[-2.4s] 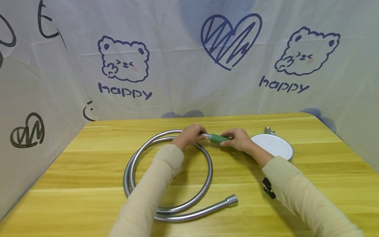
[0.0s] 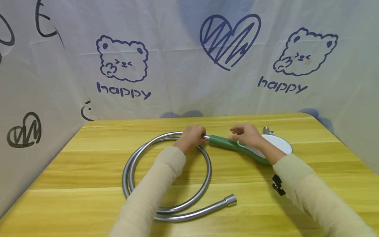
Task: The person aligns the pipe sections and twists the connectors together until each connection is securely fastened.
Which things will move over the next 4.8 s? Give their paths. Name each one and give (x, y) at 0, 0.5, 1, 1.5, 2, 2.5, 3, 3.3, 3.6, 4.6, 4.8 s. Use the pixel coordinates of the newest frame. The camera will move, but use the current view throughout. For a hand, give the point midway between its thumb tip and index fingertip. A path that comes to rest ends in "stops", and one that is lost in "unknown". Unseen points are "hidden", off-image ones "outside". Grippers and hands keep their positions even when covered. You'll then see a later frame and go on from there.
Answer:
left hand: (203, 139) (203, 141) (202, 139) (210, 158) (219, 188) (222, 200) stops
right hand: (227, 132) (250, 123) (260, 123) (263, 124) (262, 130) (263, 130) (267, 129) (268, 131) (270, 131) stops

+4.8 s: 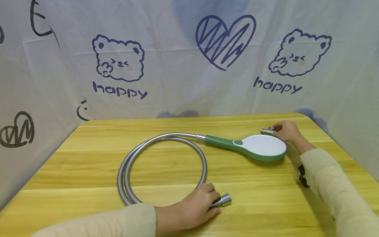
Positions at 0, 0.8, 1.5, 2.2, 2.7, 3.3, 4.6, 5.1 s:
metal T-shaped valve: (268, 132) (262, 126) (260, 130) (242, 140) (235, 150) (231, 164) (228, 186) (227, 187)
left hand: (218, 201) (216, 200) (214, 198) (208, 194) stops
right hand: (267, 130) (261, 126) (258, 131) (241, 140) (235, 149) (230, 162) (226, 181) unknown

